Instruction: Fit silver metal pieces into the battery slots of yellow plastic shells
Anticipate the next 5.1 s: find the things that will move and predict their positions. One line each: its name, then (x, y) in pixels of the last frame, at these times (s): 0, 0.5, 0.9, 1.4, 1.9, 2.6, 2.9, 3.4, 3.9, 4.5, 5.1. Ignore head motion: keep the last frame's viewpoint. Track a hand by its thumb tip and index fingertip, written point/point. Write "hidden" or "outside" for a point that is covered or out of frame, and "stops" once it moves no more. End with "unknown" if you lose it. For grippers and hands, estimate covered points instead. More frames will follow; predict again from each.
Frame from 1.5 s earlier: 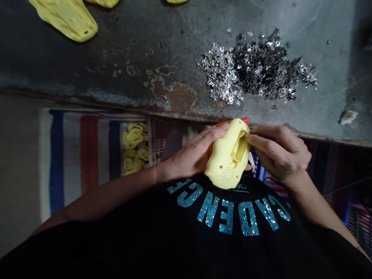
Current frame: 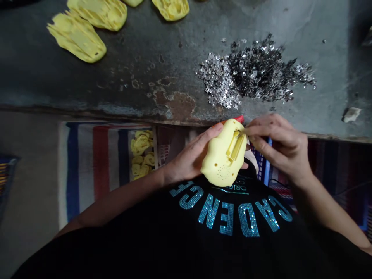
yellow plastic shell: (224, 153) (242, 143) (245, 150) (242, 149) (233, 137) (222, 121) (230, 131) (225, 138) (227, 139) (230, 140) (221, 134)
small silver metal piece: hidden hidden hidden hidden hidden (274, 113) (261, 125) (239, 128) (236, 128) hidden hidden
left hand: (229, 120)/(246, 127) (247, 152)/(249, 117) (249, 175)/(264, 129) (244, 186)/(256, 133) unknown
right hand: (248, 138)/(239, 134) (246, 134)/(246, 119) (252, 139)/(257, 121) (252, 140)/(257, 123) (233, 146)/(226, 143) (276, 116)/(275, 112) (262, 126)/(262, 124) (243, 135)/(235, 136) (245, 136)/(231, 135) (234, 140)/(235, 110) (244, 127)/(246, 104)

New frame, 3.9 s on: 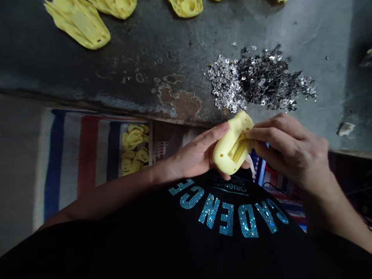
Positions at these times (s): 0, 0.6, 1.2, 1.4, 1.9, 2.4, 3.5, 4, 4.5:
yellow plastic shell: (233, 143) (235, 145) (228, 139) (196, 118) (209, 121) (227, 143) (229, 147) (225, 148) (231, 148)
small silver metal piece: hidden hidden hidden (244, 113) (249, 135) (249, 133) (234, 138) (232, 137) (239, 143)
left hand: (231, 121)/(250, 134) (237, 157)/(242, 130) (220, 157)/(229, 118) (188, 127)/(202, 93) (200, 127)/(214, 102) (220, 139)/(233, 113) (221, 150)/(230, 124) (213, 136)/(239, 123) (224, 151)/(234, 119)
right hand: (251, 143)/(238, 141) (238, 145)/(243, 116) (248, 133)/(254, 111) (247, 113)/(243, 114) (251, 135)/(249, 136) (250, 135)/(252, 138) (236, 139)/(236, 143) (243, 143)/(233, 139) (238, 142)/(237, 118)

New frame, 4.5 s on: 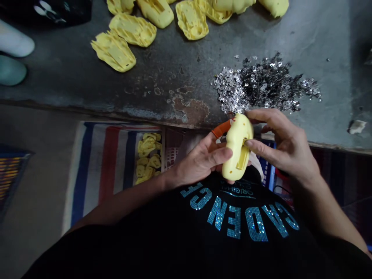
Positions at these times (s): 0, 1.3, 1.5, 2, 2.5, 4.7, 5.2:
yellow plastic shell: (192, 19) (184, 8) (170, 24) (237, 132) (236, 135) hidden hidden
small silver metal piece: hidden hidden hidden (297, 112) (290, 122) (254, 133) (247, 134)
left hand: (231, 148)/(239, 121) (126, 151)/(128, 146) (151, 126)/(157, 109) (214, 102)/(241, 136) (217, 110)/(238, 129) unknown
right hand: (243, 141)/(242, 119) (181, 21)/(188, 19) (181, 52)/(196, 68) (297, 115)/(292, 117) (298, 124)/(289, 124) (261, 139)/(253, 135) (258, 142)/(248, 133)

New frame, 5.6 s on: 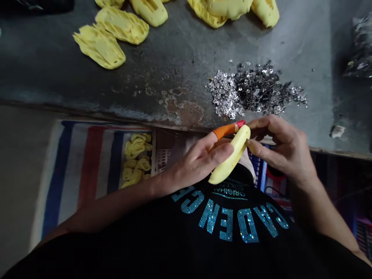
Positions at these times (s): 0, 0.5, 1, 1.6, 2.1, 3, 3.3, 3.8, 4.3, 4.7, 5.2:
yellow plastic shell: (231, 155) (233, 157) (177, 120) (217, 132) (226, 145) (230, 144) (228, 145) (229, 140) (215, 100) (193, 99) (180, 100)
small silver metal piece: hidden hidden hidden (250, 125) (238, 135) (237, 135) (237, 136) (245, 132) hidden hidden hidden
left hand: (233, 146)/(241, 129) (219, 154)/(235, 136) (201, 153)/(195, 103) (206, 127)/(226, 123) (218, 131)/(240, 144) (223, 134)/(240, 139) (222, 134)/(239, 143) (223, 139)/(228, 124) (205, 126)/(203, 92) (191, 119)/(185, 88) (183, 118)/(170, 91)
right hand: (241, 146)/(245, 135) (243, 144)/(248, 134) (232, 132)/(230, 130) (253, 126)/(251, 128) (243, 136)/(237, 138) (240, 133)/(244, 133) (243, 136)/(247, 136) (246, 134)/(248, 137) (257, 126)/(258, 128) (244, 125)/(246, 126) (228, 127)/(230, 129)

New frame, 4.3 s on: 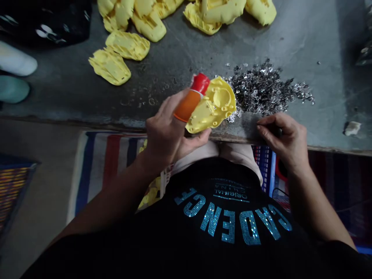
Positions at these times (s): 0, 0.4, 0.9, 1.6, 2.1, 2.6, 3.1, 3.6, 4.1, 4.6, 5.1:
yellow plastic shell: (212, 105) (190, 106) (178, 108) (178, 113) (181, 116) (206, 133) (201, 130) (211, 135) (225, 147) stops
small silver metal piece: hidden hidden hidden hidden hidden hidden (239, 117) (243, 124) (235, 137) stops
left hand: (205, 131)/(198, 99) (190, 125)/(183, 97) (182, 125)/(169, 100) (179, 127)/(165, 101) (150, 110)/(191, 112) (185, 131)/(213, 131) (189, 124)/(211, 121) (202, 134)/(219, 121) (211, 143)/(238, 133) (218, 143)/(242, 136) (215, 140)/(238, 139)
right hand: (258, 128)/(259, 129) (244, 127)/(245, 128) (227, 131)/(229, 133) (227, 136)/(229, 138) (218, 137)/(218, 139) (226, 139)/(226, 140) (244, 121)/(238, 117) (245, 122)/(246, 127) (236, 138)/(240, 144) (235, 137)/(235, 143) (238, 142)/(233, 140)

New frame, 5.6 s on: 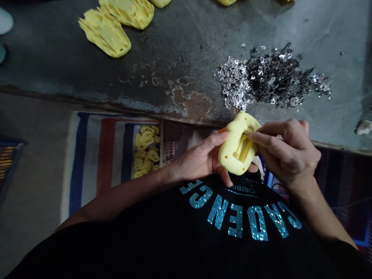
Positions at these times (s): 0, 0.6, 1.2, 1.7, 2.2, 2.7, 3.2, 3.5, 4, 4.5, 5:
yellow plastic shell: (239, 143) (244, 143) (244, 146) (239, 124) (232, 128) (231, 127) (227, 124) (228, 124) (231, 130) (229, 133) (233, 140)
small silver metal piece: hidden hidden hidden hidden hidden (270, 94) (262, 117) (262, 117) (262, 117) (261, 116) (255, 129)
left hand: (233, 129)/(254, 136) (238, 147)/(243, 137) (232, 146)/(246, 122) (225, 121)/(245, 108) (218, 127)/(234, 113) (218, 126)/(234, 113) (215, 123)/(234, 108) (212, 121)/(233, 115) (222, 122)/(240, 112) (221, 126)/(239, 119) (222, 130)/(243, 123)
right hand: (255, 140)/(244, 137) (250, 141)/(256, 115) (284, 122)/(286, 109) (289, 107)/(285, 109) (274, 116)/(270, 118) (278, 108)/(267, 99) (286, 121)/(281, 119) (265, 122)/(263, 121) (269, 121)/(264, 122) (263, 123)/(261, 121) (256, 133)/(254, 132)

